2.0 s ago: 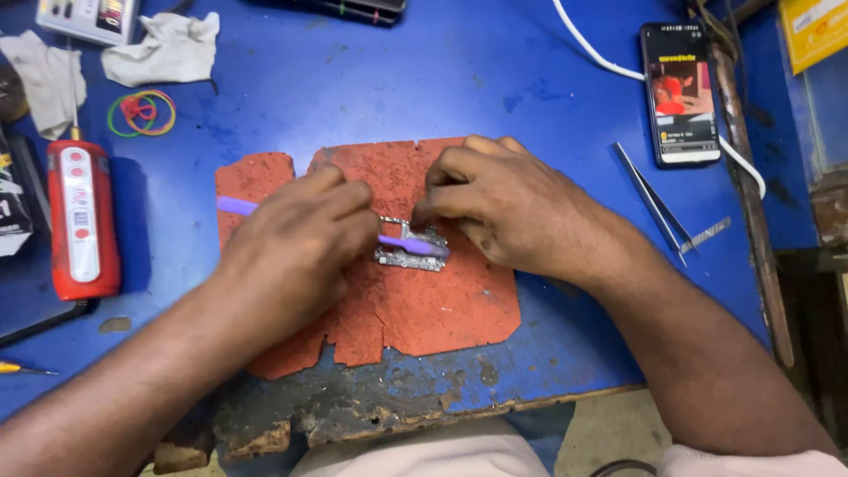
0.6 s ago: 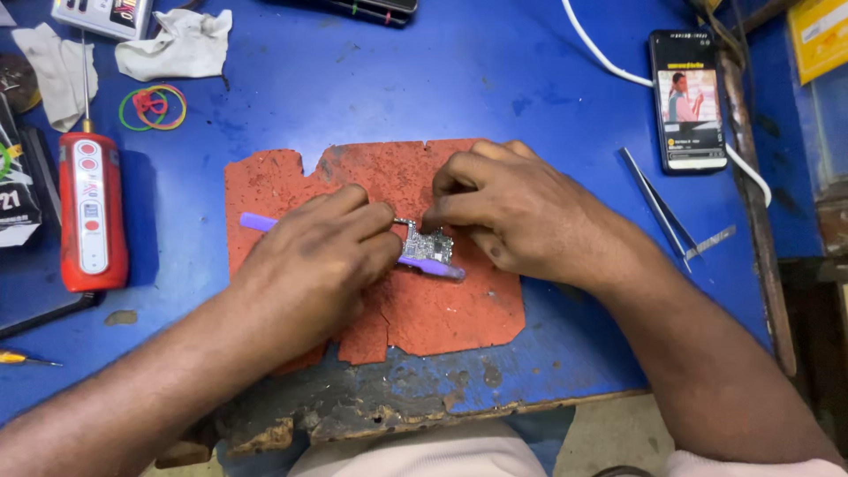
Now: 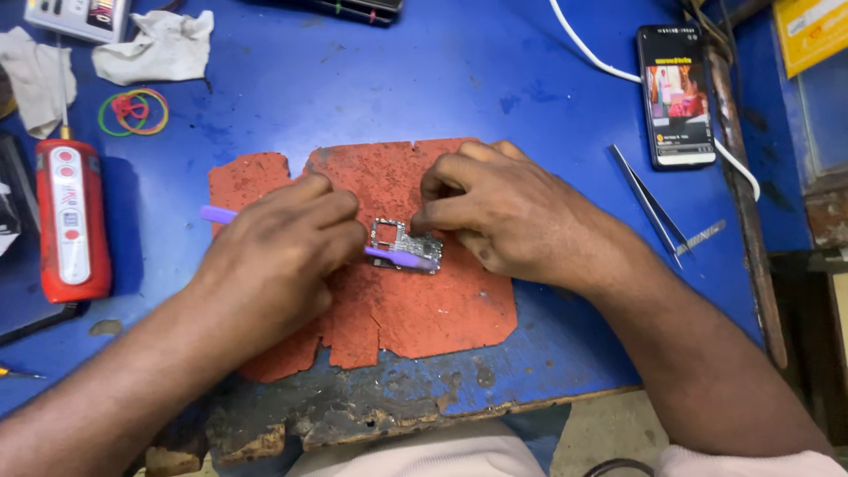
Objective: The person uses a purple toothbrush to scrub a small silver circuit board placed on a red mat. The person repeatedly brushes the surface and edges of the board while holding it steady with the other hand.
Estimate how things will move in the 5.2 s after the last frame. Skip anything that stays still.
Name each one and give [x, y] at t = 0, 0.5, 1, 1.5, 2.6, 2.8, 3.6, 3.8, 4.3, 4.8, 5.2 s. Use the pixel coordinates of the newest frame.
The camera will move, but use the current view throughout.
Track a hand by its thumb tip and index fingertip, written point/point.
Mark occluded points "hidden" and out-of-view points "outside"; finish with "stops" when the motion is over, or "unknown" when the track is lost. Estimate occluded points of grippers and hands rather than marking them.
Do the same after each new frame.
purple toothbrush: [375, 253] [364, 242] [382, 237] [382, 232] [393, 239] [364, 226] [387, 244] [362, 225] [390, 248] [362, 228] [381, 240]
left hand: [310, 269]/[331, 253] [315, 264]/[341, 242] [336, 247]/[345, 243] [327, 254]/[342, 242] [344, 239]/[349, 241] [320, 242]/[335, 232] [328, 246]/[339, 242] [326, 234]/[331, 233] [335, 249]/[338, 245] [323, 246]/[339, 236] [321, 247]/[338, 237]

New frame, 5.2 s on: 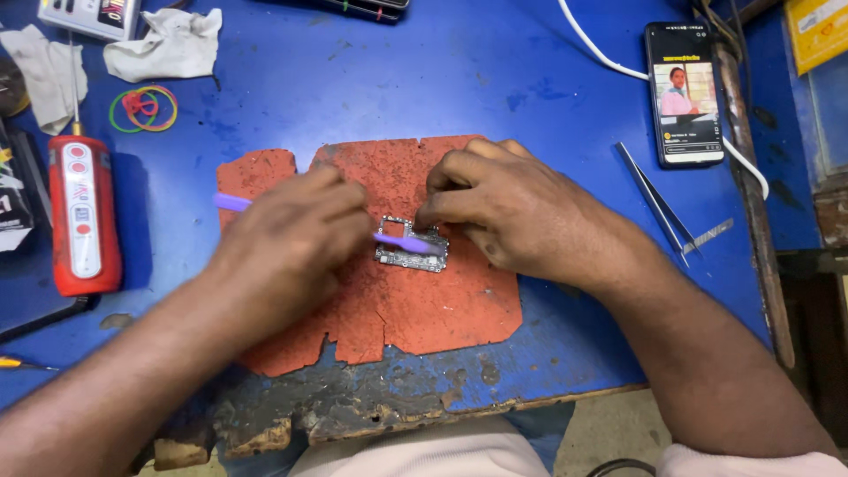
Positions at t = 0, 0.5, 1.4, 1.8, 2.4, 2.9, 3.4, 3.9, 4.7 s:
purple toothbrush: [387, 238] [373, 234] [382, 245] [368, 235] [374, 243] [371, 248] [354, 235] [379, 250] [386, 233]
left hand: [327, 245]/[345, 235] [332, 254]/[351, 235] [334, 252]/[339, 246] [321, 259]/[345, 234] [327, 246]/[341, 242] [310, 257]/[319, 251] [305, 256]/[330, 237] [324, 255]/[342, 247] [350, 243]/[354, 238]

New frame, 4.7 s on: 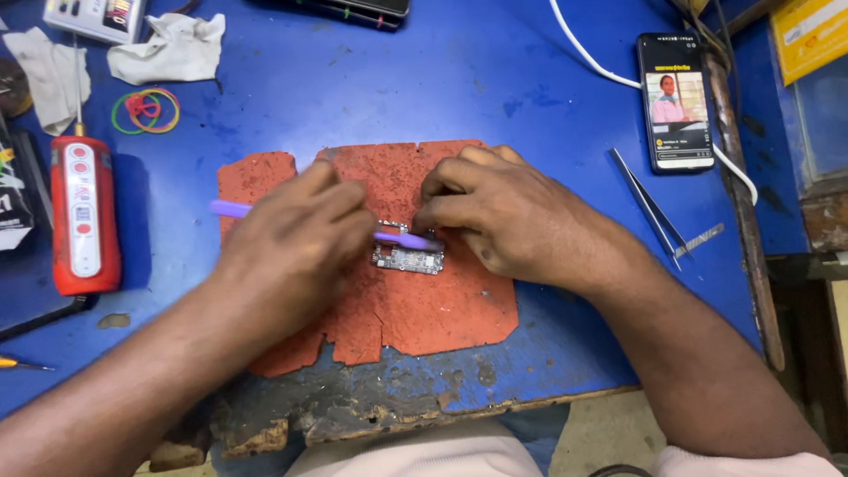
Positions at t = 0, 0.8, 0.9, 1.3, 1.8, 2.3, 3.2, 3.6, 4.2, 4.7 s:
purple toothbrush: [384, 237] [380, 236] [357, 232] [369, 236] [391, 258] [354, 229] [362, 254] [363, 250] [381, 263] [386, 264]
left hand: [349, 247]/[352, 242] [348, 243]/[359, 230] [321, 249]/[329, 245] [318, 258]/[337, 242] [338, 265]/[345, 257] [308, 254]/[328, 235] [303, 261]/[319, 257] [305, 261]/[326, 251] [320, 281]/[336, 269] [320, 280]/[336, 269]

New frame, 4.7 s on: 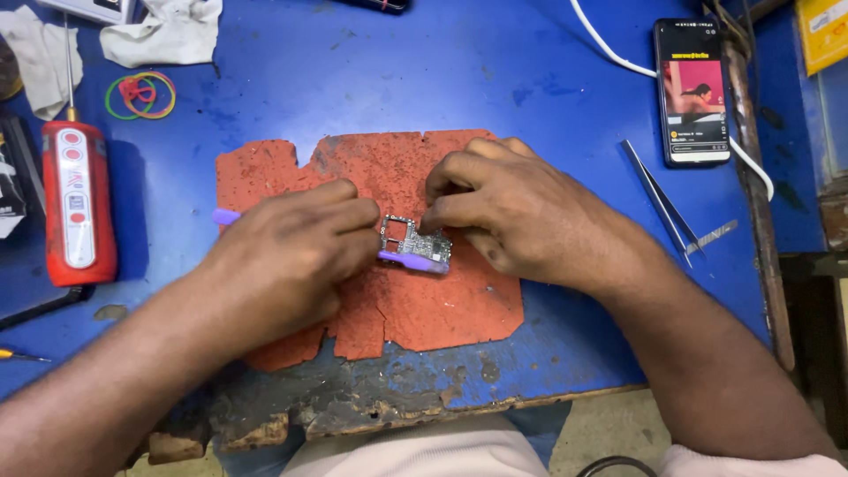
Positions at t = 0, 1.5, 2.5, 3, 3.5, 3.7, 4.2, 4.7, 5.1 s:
purple toothbrush: [390, 256] [379, 223] [388, 225] [391, 230] [395, 229] [395, 228] [407, 236] [391, 226] [392, 221]
left hand: [322, 271]/[338, 260] [336, 235]/[347, 230] [344, 235]/[358, 228] [359, 229]/[367, 225] [362, 240]/[360, 235] [346, 244]/[356, 235] [358, 245]/[362, 240] [339, 243]/[355, 233] [337, 234]/[361, 222]
right hand: [470, 242]/[428, 228] [464, 235]/[425, 222] [457, 231]/[429, 219] [456, 233]/[427, 221] [458, 228]/[421, 220] stops

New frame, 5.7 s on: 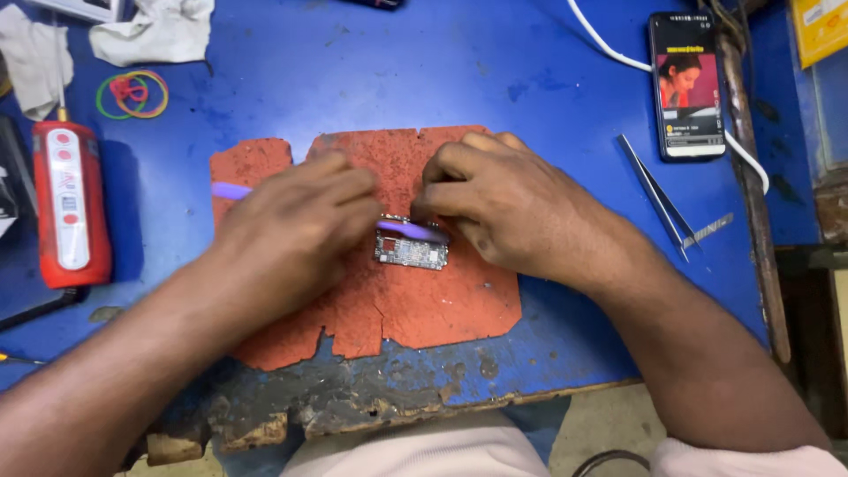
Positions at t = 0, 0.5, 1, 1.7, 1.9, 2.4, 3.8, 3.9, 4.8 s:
purple toothbrush: [387, 224] [407, 233] [385, 232] [406, 248] [372, 231] [414, 255] [399, 241] [398, 239] [371, 233]
left hand: [339, 247]/[356, 230] [362, 243]/[364, 239] [337, 251]/[354, 235] [356, 246]/[354, 245] [320, 254]/[332, 240] [382, 255]/[379, 252] [361, 255]/[357, 252] [358, 255]/[354, 253] [325, 250]/[331, 245]
right hand: [447, 227]/[419, 215] [446, 224]/[431, 219] [449, 232]/[422, 219] [451, 230]/[422, 218] [455, 232]/[420, 219] [446, 231]/[424, 221] [458, 227]/[429, 229] stops

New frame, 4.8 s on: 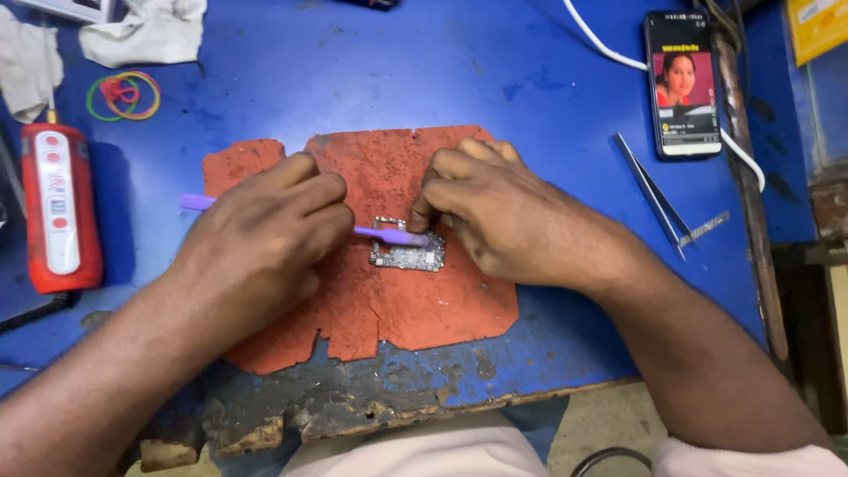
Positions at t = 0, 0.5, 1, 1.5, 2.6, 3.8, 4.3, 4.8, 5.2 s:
purple toothbrush: [367, 231] [396, 238] [389, 237] [374, 234] [388, 251] [361, 244] [401, 240] [387, 229] [371, 228]
left hand: [321, 247]/[326, 242] [349, 253]/[351, 249] [351, 248]/[352, 241] [332, 253]/[345, 241] [321, 263]/[339, 253] [313, 263]/[339, 249] [350, 246]/[355, 247] [333, 246]/[347, 239] [322, 256]/[349, 230]

